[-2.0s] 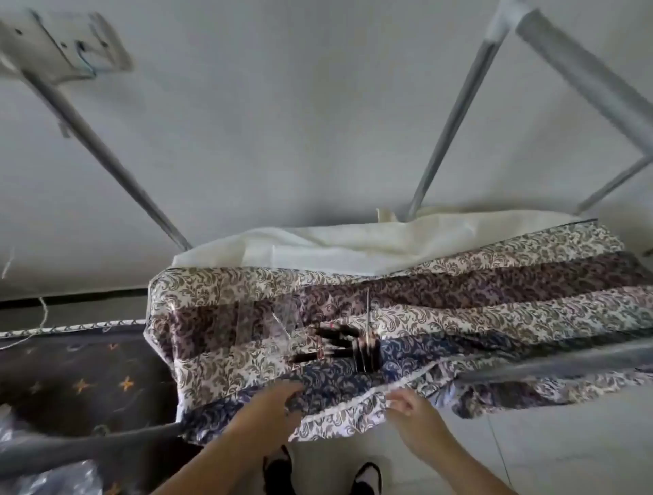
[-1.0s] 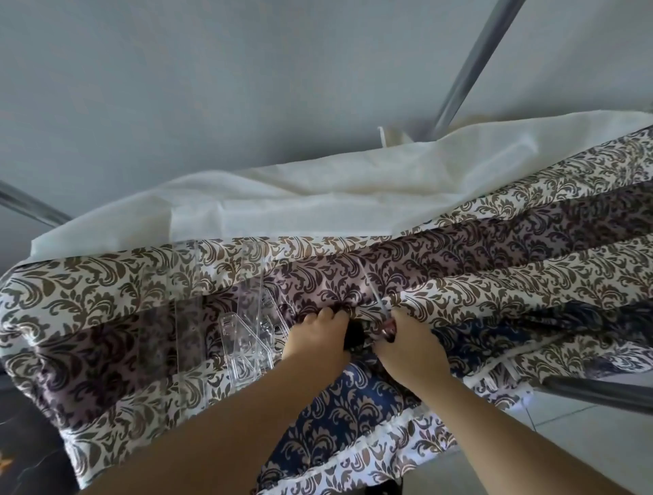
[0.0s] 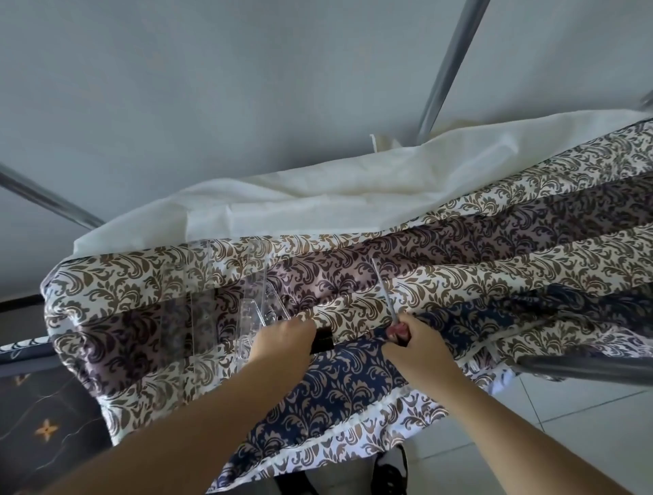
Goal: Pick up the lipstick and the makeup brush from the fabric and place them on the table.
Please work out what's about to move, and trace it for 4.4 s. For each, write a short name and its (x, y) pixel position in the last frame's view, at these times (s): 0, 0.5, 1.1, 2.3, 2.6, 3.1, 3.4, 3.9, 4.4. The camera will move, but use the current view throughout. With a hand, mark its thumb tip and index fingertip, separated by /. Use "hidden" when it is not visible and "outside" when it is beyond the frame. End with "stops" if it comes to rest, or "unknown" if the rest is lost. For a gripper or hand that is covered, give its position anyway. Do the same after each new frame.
bunch of black lipsticks: (319, 340) (269, 473) hidden hidden hidden hidden hidden hidden hidden
small bunch of black lipsticks: (399, 333) outside hidden hidden hidden hidden hidden hidden hidden
thin gray makeup brush: (388, 299) (567, 367) hidden hidden hidden hidden hidden hidden hidden
left hand: (300, 343)/(307, 333) (340, 440)/(325, 355) unknown
right hand: (387, 346)/(388, 341) (463, 448)/(479, 442) unknown

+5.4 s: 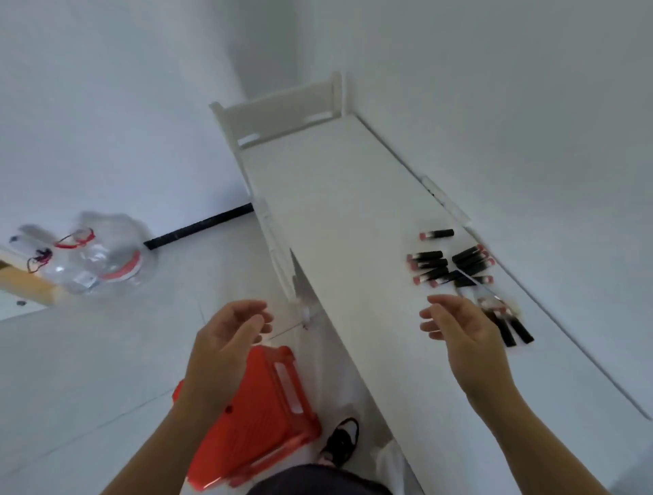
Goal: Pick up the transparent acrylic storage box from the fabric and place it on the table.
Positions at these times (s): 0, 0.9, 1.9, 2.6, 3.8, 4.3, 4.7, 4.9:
right hand: (434, 310)/(427, 303) outside unknown

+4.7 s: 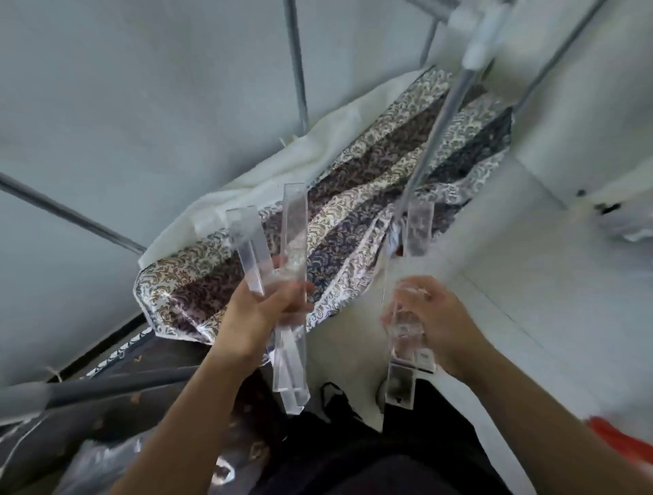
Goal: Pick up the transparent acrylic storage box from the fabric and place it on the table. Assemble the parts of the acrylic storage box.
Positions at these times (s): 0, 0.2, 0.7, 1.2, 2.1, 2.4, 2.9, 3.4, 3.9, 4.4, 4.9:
long clear acrylic tray: (267, 306) (317, 326) (574, 472) outside outside outside hidden hidden hidden hidden hidden
long clear acrylic tray: (293, 286) (348, 313) (628, 491) outside hidden hidden hidden hidden hidden hidden hidden
long clear acrylic tray: (410, 304) (493, 363) outside outside hidden hidden hidden hidden hidden hidden hidden
clear acrylic side panel: (410, 332) (491, 385) outside outside hidden hidden hidden hidden hidden hidden hidden
clear acrylic side panel: (410, 322) (487, 369) outside outside hidden hidden hidden hidden hidden hidden hidden
left hand: (303, 276)/(304, 270) (369, 314)/(360, 291) outside outside unknown
right hand: (392, 292)/(395, 287) (478, 334)/(482, 327) outside outside unknown

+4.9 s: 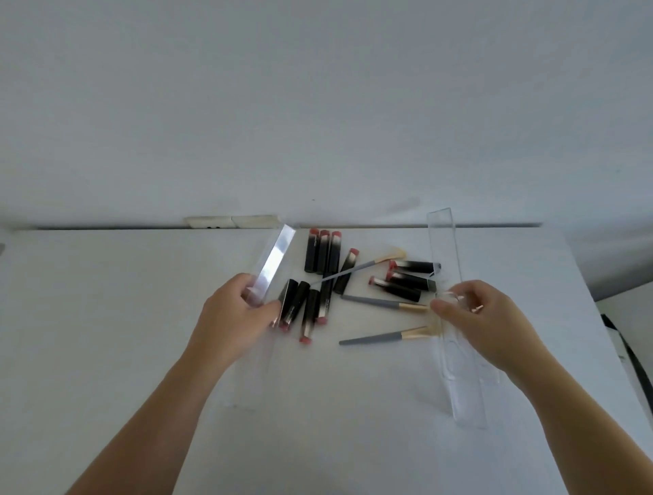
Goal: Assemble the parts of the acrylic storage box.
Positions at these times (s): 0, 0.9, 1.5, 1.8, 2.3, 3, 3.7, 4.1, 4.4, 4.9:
long clear acrylic tray: (257, 311) (231, 357) (218, 368) (222, 377) (234, 356) (213, 414) stops
long clear acrylic tray: (267, 311) (277, 346) (274, 362) stops
long clear acrylic tray: (455, 316) (440, 320) (434, 336) (433, 334) (433, 340) (439, 356) (439, 356) (440, 350) (438, 356) (457, 333)
clear acrylic side panel: (464, 332) (446, 340) (445, 356) (437, 349) (440, 350) (406, 349) (282, 345) (266, 337) (263, 326) (312, 344)
clear acrylic side panel: (462, 325) (447, 329) (445, 346) (436, 343) (439, 345) (427, 345) (427, 345) (425, 323) (423, 330) (447, 331)
left hand: (279, 305)/(266, 293) (266, 303)/(249, 313) (246, 306)/(243, 317) (247, 312)/(235, 324) (260, 294)/(236, 298) (299, 324)/(296, 301) (269, 320)/(296, 318) (276, 316)/(276, 316) (278, 313)/(259, 282) (322, 319)/(331, 288)
right hand: (433, 301)/(447, 301) (420, 292)/(460, 268) (425, 301)/(453, 320) (423, 301)/(445, 321) (427, 300)/(457, 330) (410, 304)/(421, 327) (407, 306)/(429, 319) (399, 321)/(434, 294) (395, 335)/(430, 309) (435, 311)/(451, 301)

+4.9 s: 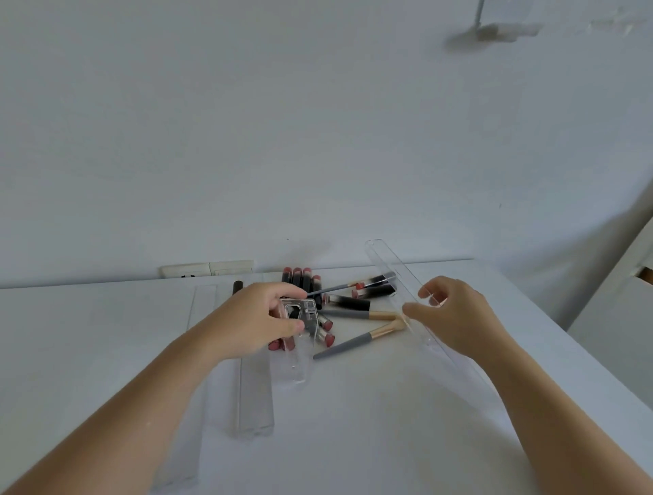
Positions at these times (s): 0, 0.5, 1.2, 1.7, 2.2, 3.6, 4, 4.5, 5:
long clear acrylic tray: (428, 316) (440, 323) (453, 307) (426, 298) (320, 274) (304, 288) (302, 288) (311, 294) (309, 304)
clear acrylic side panel: (294, 339) (303, 371) (318, 423) stops
clear acrylic side panel: (420, 322) (425, 329) (411, 305) (309, 283) (230, 291) (208, 291) (205, 292) (214, 290) (215, 290)
left hand: (302, 322)/(308, 294) (402, 321)/(377, 317) (417, 302)/(405, 296) (302, 273)/(321, 270) (246, 282)/(244, 258) (193, 249)/(241, 258) (193, 250)/(237, 258) (212, 260)/(241, 269) (215, 271)/(236, 277)
right hand: (405, 305)/(417, 298) (410, 301)/(423, 306) (430, 274)/(434, 283) (412, 265)/(406, 273) (324, 300)/(326, 276) (309, 313)/(297, 273) (306, 314)/(295, 274) (312, 317)/(304, 279) (313, 326)/(305, 288)

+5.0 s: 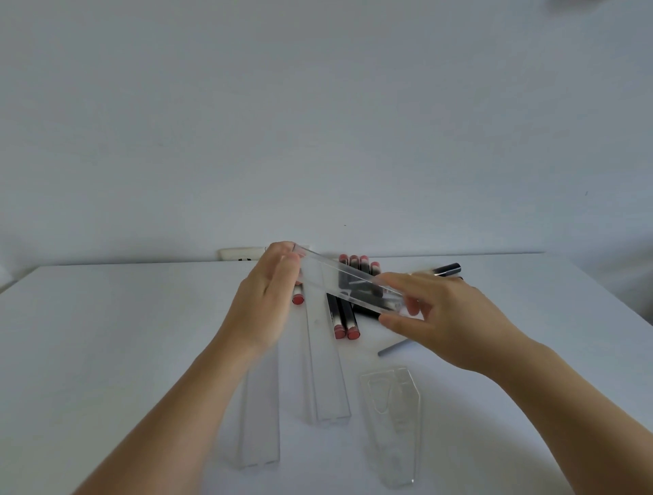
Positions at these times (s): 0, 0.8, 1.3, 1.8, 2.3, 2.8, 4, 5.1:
long clear acrylic tray: (386, 294) (344, 216) (347, 239) (351, 243) (354, 247) (355, 252) (356, 255) (363, 251)
clear acrylic side panel: (392, 424) (392, 424) (396, 404) (400, 397) (403, 389) (410, 385) (470, 343) (512, 304)
clear acrylic side panel: (291, 276) (251, 287) (256, 289) (261, 287) (261, 288) stops
left hand: (290, 256)/(307, 263) (238, 247)/(257, 255) (244, 244)/(262, 255) (249, 243)/(266, 255) (250, 244)/(268, 257) (253, 245)/(269, 259) (257, 247)/(273, 259) (255, 244)/(273, 255)
right hand: (387, 318)/(375, 277) (393, 457)/(383, 352) (380, 431)/(397, 366) (420, 380)/(406, 353) (429, 376)/(427, 374) (446, 403)/(441, 386) (514, 359)/(470, 332) (514, 242)/(459, 273)

